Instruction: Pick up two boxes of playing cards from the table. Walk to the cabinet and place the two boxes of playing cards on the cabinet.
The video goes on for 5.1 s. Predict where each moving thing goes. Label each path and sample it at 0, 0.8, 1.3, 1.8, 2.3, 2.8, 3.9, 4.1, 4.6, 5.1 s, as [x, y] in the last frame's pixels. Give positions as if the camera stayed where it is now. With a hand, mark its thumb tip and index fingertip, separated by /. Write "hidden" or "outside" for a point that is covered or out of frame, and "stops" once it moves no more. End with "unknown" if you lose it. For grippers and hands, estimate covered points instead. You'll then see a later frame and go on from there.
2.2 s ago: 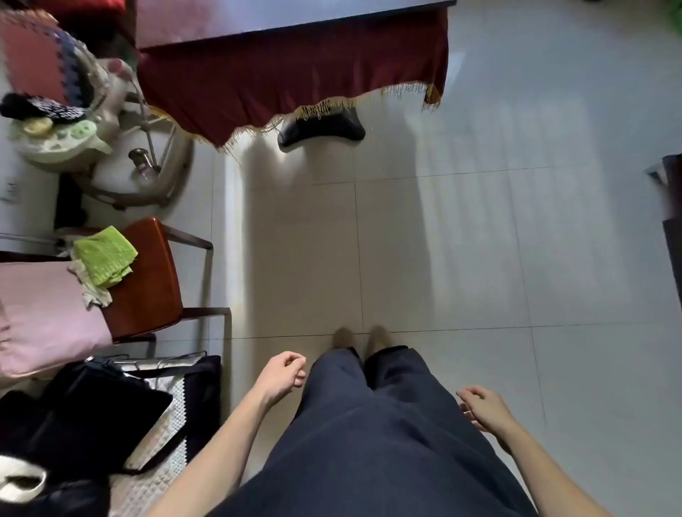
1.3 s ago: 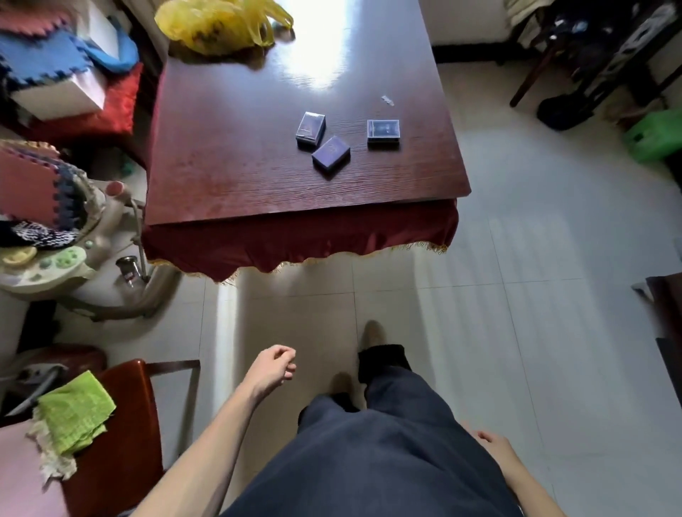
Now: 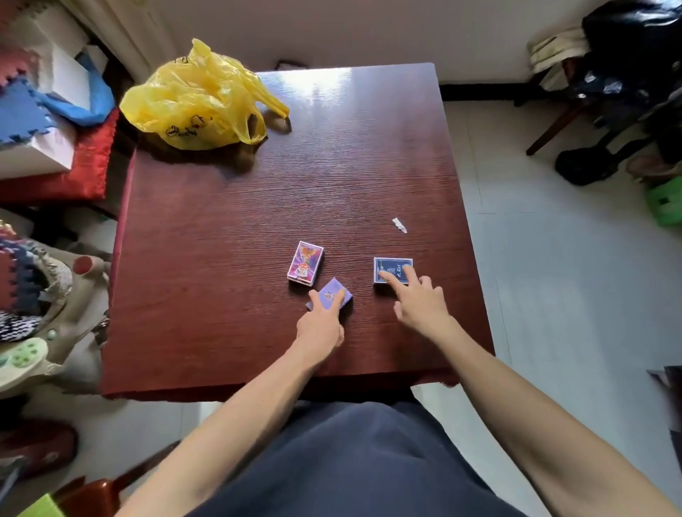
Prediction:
purple playing card box: [331, 296] [335, 317] [339, 374] [427, 455] outside outside outside outside outside outside
dark blue playing card box: [393, 271] [398, 281] [452, 421] outside outside outside outside outside outside outside
left hand: [337, 326]/[338, 289] [343, 334]/[346, 300] [348, 391]/[350, 359] [428, 485]/[453, 457] outside outside outside outside outside outside
right hand: [398, 307]/[385, 273] [397, 296]/[388, 267] [459, 420]/[456, 399] outside outside outside outside outside outside outside

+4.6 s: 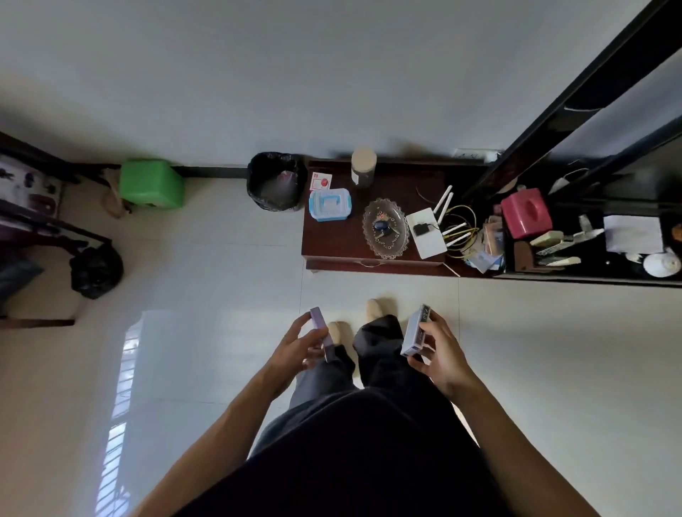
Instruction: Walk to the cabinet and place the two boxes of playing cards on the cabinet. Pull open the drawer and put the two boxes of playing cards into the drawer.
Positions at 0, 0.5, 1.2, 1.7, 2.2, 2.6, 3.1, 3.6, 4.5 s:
purple playing card box: [321, 328] [324, 292] [316, 249] [320, 238] stops
dark blue playing card box: [417, 332] [396, 279] [344, 244] stops
dark wooden drawer: [372, 262] [372, 262] [372, 262] [372, 262] [372, 262] [372, 262] [371, 266] [373, 274] [370, 281]
left hand: [325, 333]/[318, 317] [333, 288]/[317, 280] [323, 253]/[315, 240] [327, 243]/[319, 229] [312, 245]/[300, 241] [310, 247]/[307, 248] [309, 252]/[305, 252] [329, 264]/[322, 272] [334, 275]/[330, 275]
right hand: [420, 328]/[417, 316] [392, 275]/[396, 262] [338, 247]/[343, 235] [334, 244]/[340, 231] [350, 265]/[352, 260] [366, 277]/[371, 265] [367, 278]/[371, 270] [362, 288]/[370, 279] [400, 277]/[400, 281]

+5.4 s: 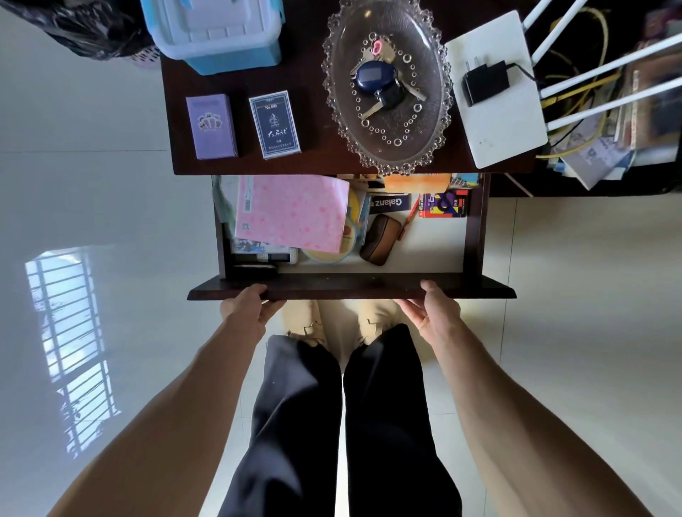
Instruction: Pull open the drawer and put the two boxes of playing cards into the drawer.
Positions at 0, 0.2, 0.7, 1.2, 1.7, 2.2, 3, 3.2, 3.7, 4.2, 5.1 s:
purple playing card box: [211, 127] [211, 127] [211, 127] [211, 127] [215, 125] [217, 159] [355, 276] [363, 276] [361, 273] [370, 283] [432, 276]
dark blue playing card box: [275, 125] [275, 125] [275, 125] [275, 125] [272, 123] [280, 163] [437, 254] [437, 250] [446, 246] stops
dark wooden drawer: [352, 286] [351, 302] [353, 304] [350, 309] stops
left hand: [270, 291]/[265, 295] [272, 310]/[266, 314] [269, 314]/[271, 319] [226, 178]/[189, 152] [202, 163]/[219, 95] [233, 202]/[218, 139] [369, 290]/[351, 255] [379, 290]/[358, 253] [374, 296]/[358, 251] [371, 319]/[367, 237] [285, 319]/[295, 346]
right hand: [417, 284]/[415, 288] [415, 301]/[414, 306] [415, 307]/[408, 321] [301, 204]/[310, 182] [285, 148]/[248, 101] [280, 198]/[280, 141] [418, 263]/[430, 269] [418, 258]/[430, 263] [430, 256]/[443, 254] [381, 307]/[382, 274] [408, 286]/[433, 284]

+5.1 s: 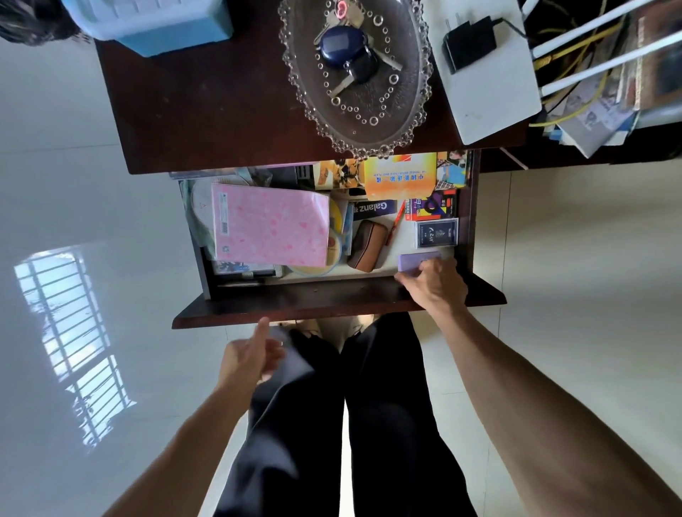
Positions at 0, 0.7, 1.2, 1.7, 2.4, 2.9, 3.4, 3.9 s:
purple playing card box: [421, 263] [430, 258] [432, 257] [434, 259] [434, 259] [434, 259] [434, 259] hidden
dark wooden drawer: [340, 300] [340, 300] [340, 300] [340, 300] [344, 297] [339, 291] [342, 251] [339, 200]
left hand: [267, 321]/[279, 349] [255, 310]/[259, 318] [254, 310]/[259, 318] [253, 311]/[262, 319] [238, 319]/[239, 317] [231, 311]/[234, 311] [227, 265]/[233, 268] [216, 203]/[224, 207]
right hand: [396, 276]/[423, 272] [413, 268]/[443, 261] [400, 276]/[408, 268] [401, 271]/[407, 267] [416, 306]/[421, 300] [413, 302]/[424, 296] [419, 253]/[426, 249] [419, 194]/[425, 191]

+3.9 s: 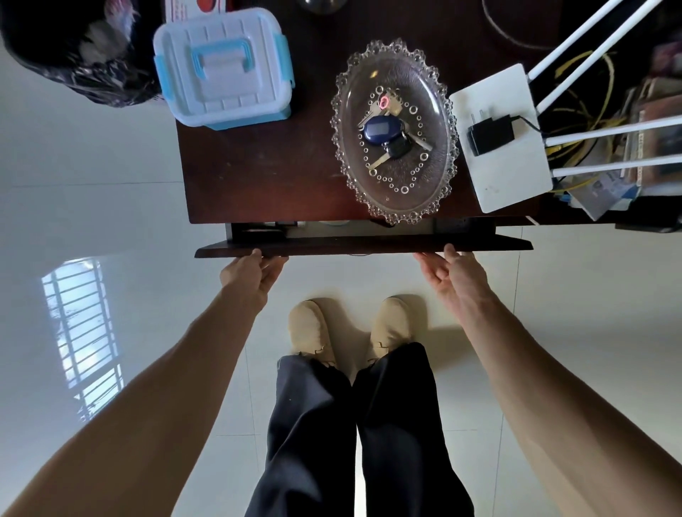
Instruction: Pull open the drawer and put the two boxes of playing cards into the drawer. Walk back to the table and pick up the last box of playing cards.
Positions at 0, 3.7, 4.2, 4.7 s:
left hand: [263, 252]/[267, 255] outside unknown
right hand: [441, 252]/[445, 247] outside outside outside

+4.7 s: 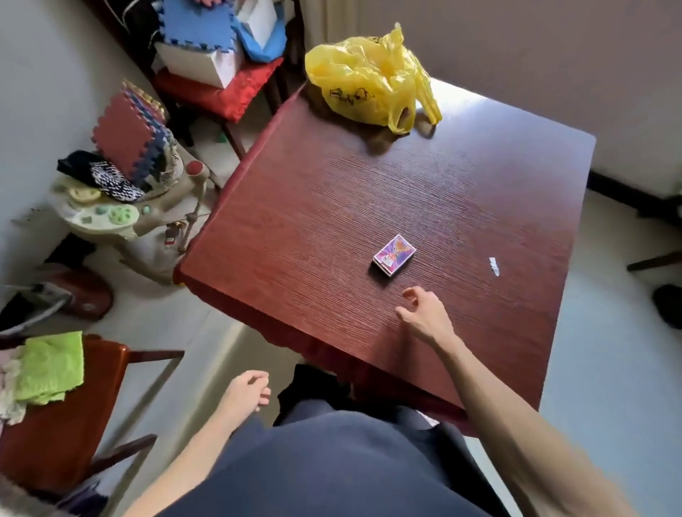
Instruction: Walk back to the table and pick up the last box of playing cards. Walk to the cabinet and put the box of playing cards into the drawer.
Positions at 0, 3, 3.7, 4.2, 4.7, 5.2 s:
colourful pink playing card box: [394, 255] outside outside outside outside outside
left hand: [261, 381]/[267, 379] outside outside outside outside outside
right hand: [397, 311]/[402, 299] outside outside outside outside outside

